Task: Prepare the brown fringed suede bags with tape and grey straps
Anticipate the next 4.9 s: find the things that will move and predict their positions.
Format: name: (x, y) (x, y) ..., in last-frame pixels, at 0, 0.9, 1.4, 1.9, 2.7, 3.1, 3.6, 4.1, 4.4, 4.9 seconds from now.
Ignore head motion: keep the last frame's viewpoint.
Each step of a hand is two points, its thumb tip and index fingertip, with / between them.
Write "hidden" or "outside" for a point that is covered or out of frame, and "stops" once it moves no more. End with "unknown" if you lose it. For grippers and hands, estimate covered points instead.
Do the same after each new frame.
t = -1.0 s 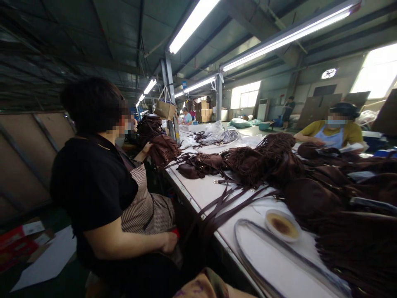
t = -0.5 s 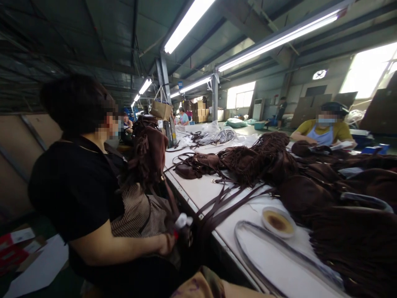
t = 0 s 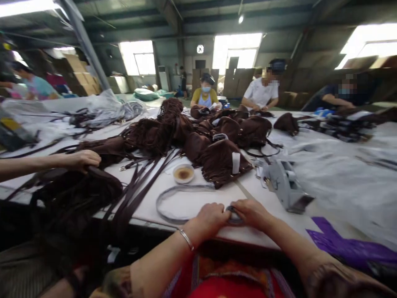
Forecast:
grey wrapped strap: (186, 199) hidden hidden (201, 201) (209, 203) (216, 205) (219, 206) (224, 211) (227, 214) (230, 212)

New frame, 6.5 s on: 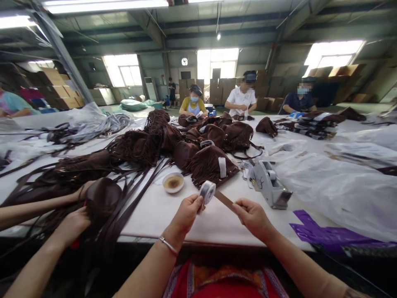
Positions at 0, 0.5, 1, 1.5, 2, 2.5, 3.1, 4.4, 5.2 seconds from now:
grey wrapped strap: (207, 192) (208, 197) (214, 204) (215, 209) (219, 220) (221, 222) (218, 224) (221, 222) (220, 211)
brown and white paper strip: (225, 200) (207, 198) (190, 220) (192, 225) (203, 238) (202, 237) (194, 237) (203, 228) (223, 213)
left hand: (203, 197)/(205, 205) (206, 202)/(206, 210) (213, 210)/(211, 219) (213, 213)/(211, 222) (221, 232)/(218, 234) (228, 234)/(220, 237) (226, 231)/(220, 237) (225, 229)/(219, 234) (222, 219)/(220, 223)
right hand: (233, 204)/(234, 212) (213, 201)/(213, 208) (219, 210)/(214, 210) (225, 230)/(221, 215) (224, 225)/(222, 231) (224, 222)/(218, 215) (224, 231)/(219, 231) (227, 230)/(224, 230) (292, 182)/(292, 189)

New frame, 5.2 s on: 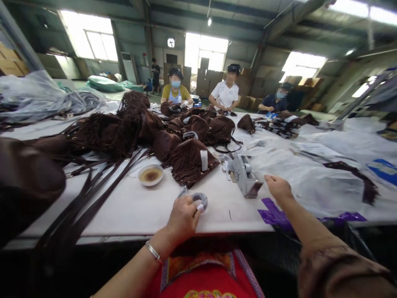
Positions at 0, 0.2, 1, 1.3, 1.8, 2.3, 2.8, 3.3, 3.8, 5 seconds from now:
grey wrapped strap: (198, 203) (200, 206) (200, 206) (200, 207) (197, 207) (197, 202) (196, 198) (198, 202) (183, 205) (163, 192)
brown and white paper strip: (200, 208) (200, 208) (201, 208) (200, 210) (198, 211) (197, 205) (197, 203) (202, 202) (187, 202) (166, 194)
left hand: (201, 211)/(198, 214) (200, 214)/(199, 218) (202, 214)/(199, 218) (202, 215)/(198, 218) (201, 216)/(197, 219) (198, 215)/(199, 217) (197, 207)/(196, 213) (197, 209)/(198, 220) (179, 211)/(181, 224) (166, 205)/(171, 199)
right hand: (265, 175)/(264, 181) (260, 174)/(259, 180) (258, 189)/(260, 192) (235, 208)/(231, 206) (201, 214)/(204, 222) (198, 207)/(204, 217) (198, 209)/(201, 212) (198, 208)/(199, 213) (188, 215)/(187, 223) (226, 179)/(226, 176)

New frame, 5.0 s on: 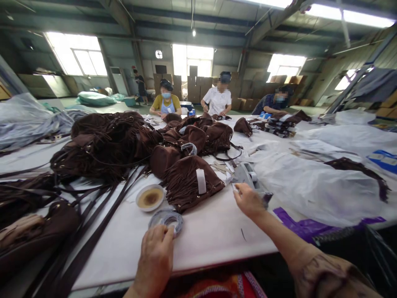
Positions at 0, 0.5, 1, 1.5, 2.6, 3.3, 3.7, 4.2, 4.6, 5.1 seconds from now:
grey wrapped strap: (234, 185) (242, 193) (227, 232) (214, 243) (218, 247) (210, 257) (212, 250) (215, 248) (215, 249) (214, 245)
brown fringed suede bag: (191, 182) (195, 185) (197, 186) (200, 189) stops
brown and white paper strip: (171, 224) (170, 236) stops
left hand: (172, 238)/(176, 228) (211, 258)/(218, 253) (220, 256)/(220, 248) (204, 245)/(207, 234) (201, 253)/(204, 256) (209, 250)/(196, 262) (204, 242)/(205, 244) (207, 244)/(207, 246) (207, 242)/(208, 249) unknown
right hand: (234, 193)/(233, 190) (250, 204)/(244, 194) (238, 233)/(228, 227) (223, 247)/(228, 252) (233, 231)/(224, 225) (218, 260)/(218, 263) (221, 255)/(219, 259) (216, 238)/(220, 243) (219, 241)/(221, 247) unknown

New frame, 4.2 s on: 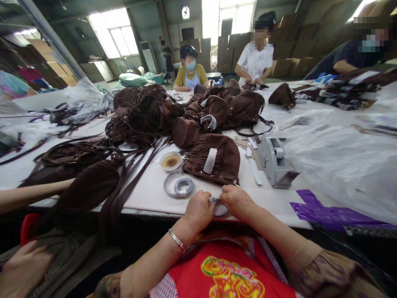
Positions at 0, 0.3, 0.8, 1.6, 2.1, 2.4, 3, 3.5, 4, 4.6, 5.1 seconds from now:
grey wrapped strap: (219, 207) (219, 207) (218, 204) (217, 200) (223, 199) (221, 202) (218, 199) stops

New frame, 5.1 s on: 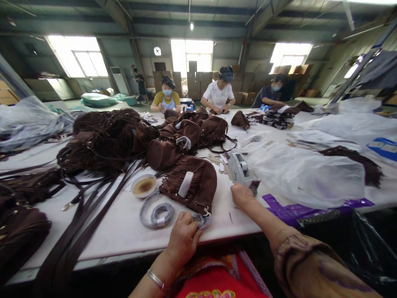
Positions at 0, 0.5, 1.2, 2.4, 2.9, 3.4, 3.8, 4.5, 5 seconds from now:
grey wrapped strap: (199, 220) (199, 220) (199, 219) (208, 212) (204, 212) (201, 215) (200, 219) (191, 228) (193, 225)
brown and white paper strip: (233, 189) (229, 190) (224, 193) (218, 238) (206, 234) (203, 228) (202, 226) (193, 229) (194, 226)
left hand: (199, 228)/(198, 234) (199, 229)/(198, 233) (200, 227)/(198, 234) (209, 218)/(207, 226) (204, 223)/(204, 230) (200, 223)/(197, 231) (198, 225)/(193, 234) (197, 235)/(194, 231) (198, 230)/(195, 237)
right hand: (235, 193)/(233, 192) (230, 192)/(229, 192) (228, 194)/(227, 197) (208, 219)/(208, 224) (204, 217)/(204, 216) (202, 229)/(203, 232) (206, 234)/(206, 223) (195, 222)/(194, 227) (194, 221)/(194, 228)

